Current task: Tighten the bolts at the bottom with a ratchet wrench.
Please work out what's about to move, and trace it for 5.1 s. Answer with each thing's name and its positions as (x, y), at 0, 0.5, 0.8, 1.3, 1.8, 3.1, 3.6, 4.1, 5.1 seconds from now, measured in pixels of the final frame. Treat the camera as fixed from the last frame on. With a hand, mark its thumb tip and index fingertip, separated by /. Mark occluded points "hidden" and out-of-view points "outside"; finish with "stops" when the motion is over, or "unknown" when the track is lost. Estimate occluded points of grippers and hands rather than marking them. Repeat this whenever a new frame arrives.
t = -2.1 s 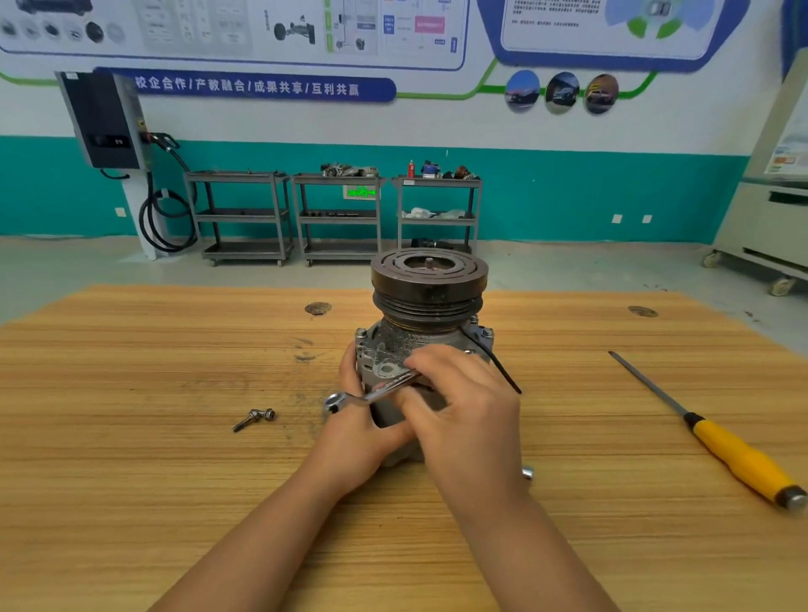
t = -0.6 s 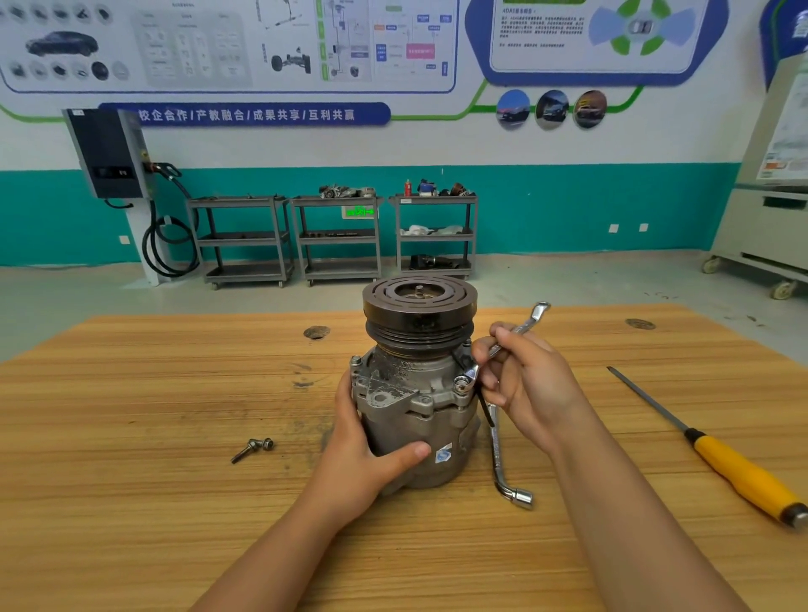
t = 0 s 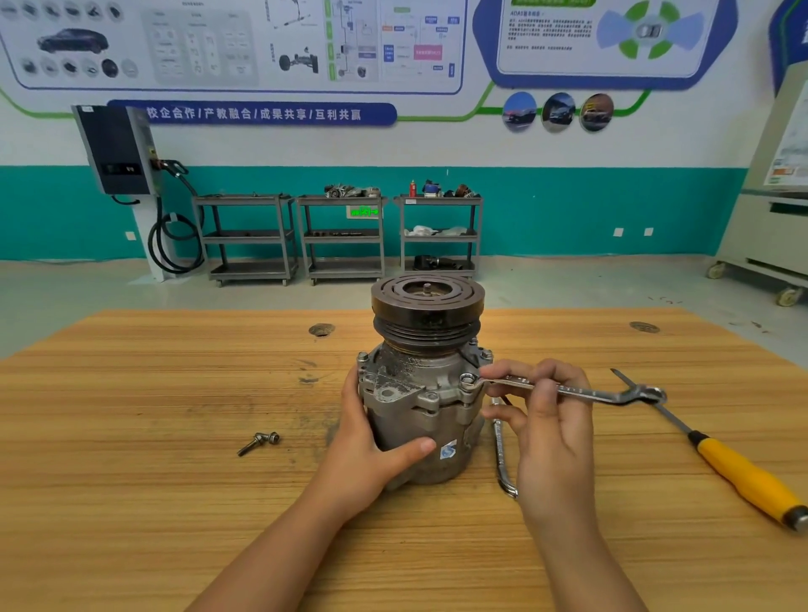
silver offset ring wrench: (562, 390) (468, 422) (451, 422) (446, 428) (552, 322) (553, 408) (390, 410) (513, 331) (553, 378)
right hand: (551, 369)/(524, 371) (448, 395)/(438, 379) (432, 395)/(413, 395) (432, 452)/(428, 437) (625, 261)/(597, 305) (685, 423)/(580, 422) (318, 422)/(361, 411) (609, 266)/(532, 325) (640, 365)/(578, 388)

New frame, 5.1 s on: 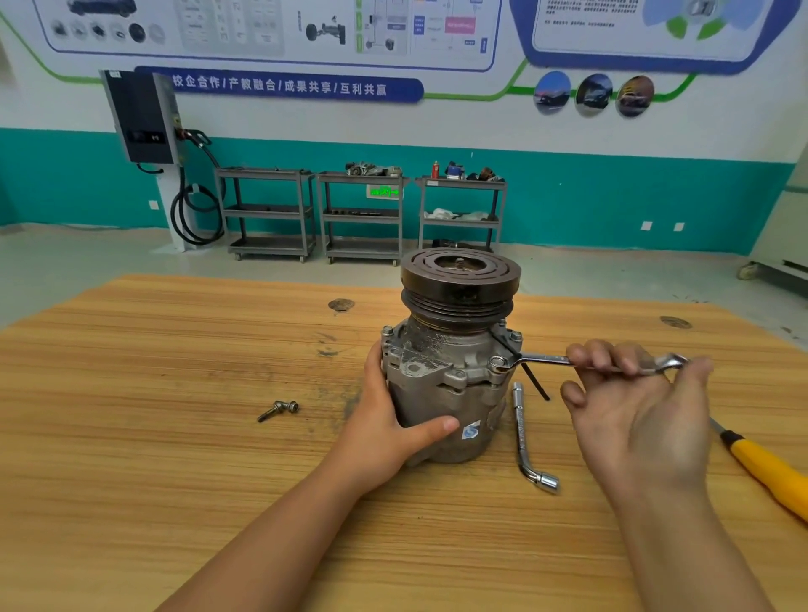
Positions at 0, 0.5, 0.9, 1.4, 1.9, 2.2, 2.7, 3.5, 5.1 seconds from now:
silver offset ring wrench: (588, 363) (531, 411) (413, 375) (583, 318) (566, 346) (597, 386) (459, 404) (571, 321) (426, 354)
right hand: (685, 355)/(618, 375) (582, 447)/(484, 419) (339, 378)/(381, 380) (685, 274)/(615, 316) (657, 321)/(601, 342) (735, 401)/(606, 390) (424, 424)/(408, 405) (656, 277)/(607, 316) (403, 343)/(389, 364)

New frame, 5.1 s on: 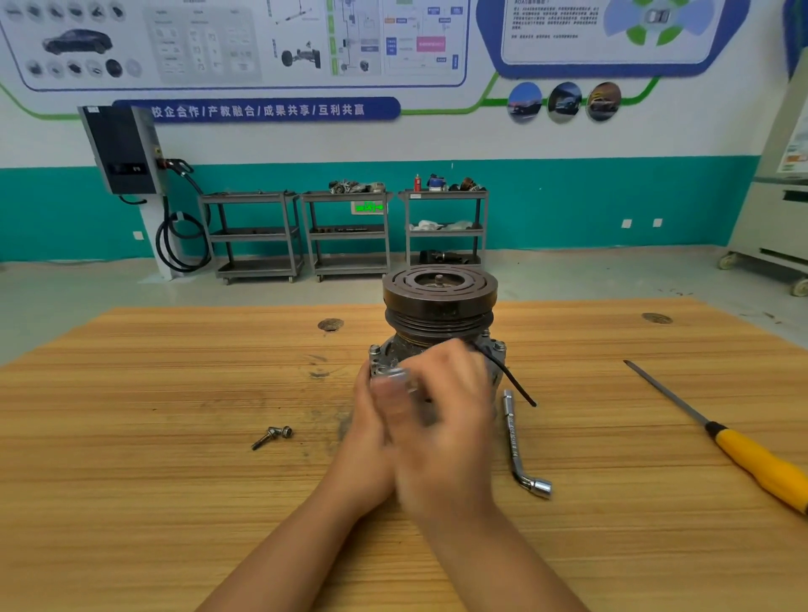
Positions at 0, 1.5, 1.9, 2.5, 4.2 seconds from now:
silver offset ring wrench: (407, 374) hidden (458, 424) (541, 333) (473, 346)
left hand: (423, 418)/(400, 391) (449, 433)/(368, 347) (440, 442)/(379, 356) (451, 435)/(375, 349) (449, 423)/(379, 357)

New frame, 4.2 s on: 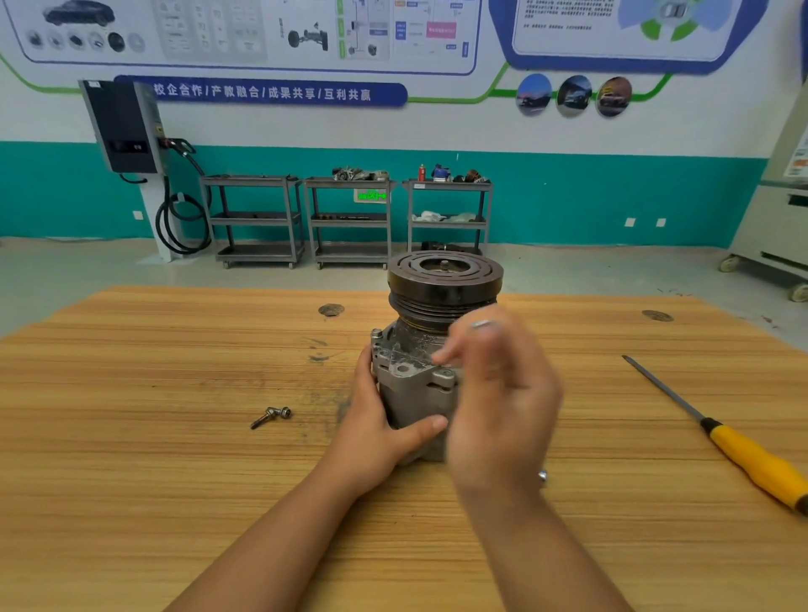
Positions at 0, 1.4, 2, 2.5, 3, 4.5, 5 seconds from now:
silver offset ring wrench: (481, 327) hidden (423, 385) (530, 321) (552, 333) (571, 393) (430, 387)

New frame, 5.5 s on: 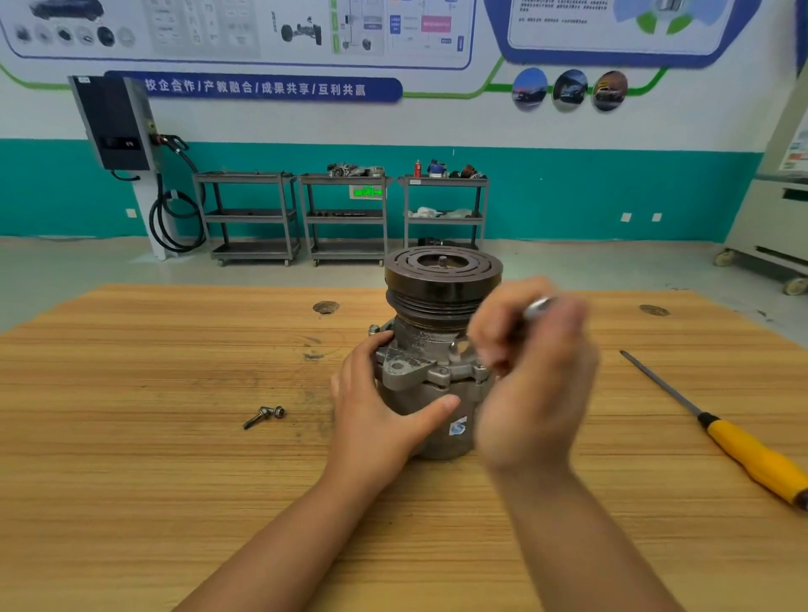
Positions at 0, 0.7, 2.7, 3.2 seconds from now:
silver offset ring wrench: (505, 326) (551, 344) (555, 311) (567, 342)
right hand: (574, 272)/(477, 339) (630, 313)/(594, 333) (711, 232)/(556, 314) (640, 278)/(639, 328)

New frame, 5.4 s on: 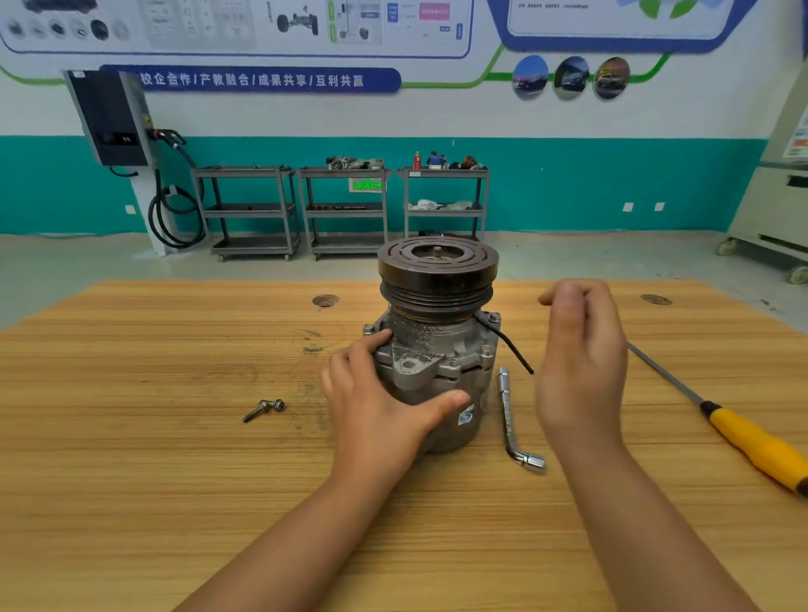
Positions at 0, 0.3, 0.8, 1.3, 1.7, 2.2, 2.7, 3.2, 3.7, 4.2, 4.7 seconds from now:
silver offset ring wrench: hidden hidden hidden (506, 381) (553, 369) (565, 350) (551, 373) (552, 374) (556, 380) (551, 376) (518, 378)
small steel bolt: (258, 410) (258, 410) (258, 410) (265, 407) (314, 384) (431, 331) (460, 348) (469, 347) (469, 349) (468, 351) hidden
left hand: (469, 399)/(394, 329) (470, 399)/(393, 329) (386, 379)/(332, 316) (277, 406)/(267, 397) (302, 372)/(307, 362) (434, 335)/(428, 326) (454, 344)/(454, 349) (456, 347)/(454, 350) (448, 350)/(445, 359) (449, 342)/(451, 354) (459, 356)/(462, 362)
right hand: (567, 279)/(539, 299) (514, 326)/(486, 320) (514, 341)/(489, 322) (521, 341)/(491, 326) (588, 331)/(531, 336) (563, 326)/(550, 331) (584, 325)/(551, 350) (592, 328)/(551, 357) (602, 335)/(567, 366) (572, 360)/(549, 366) (530, 381)/(546, 372)

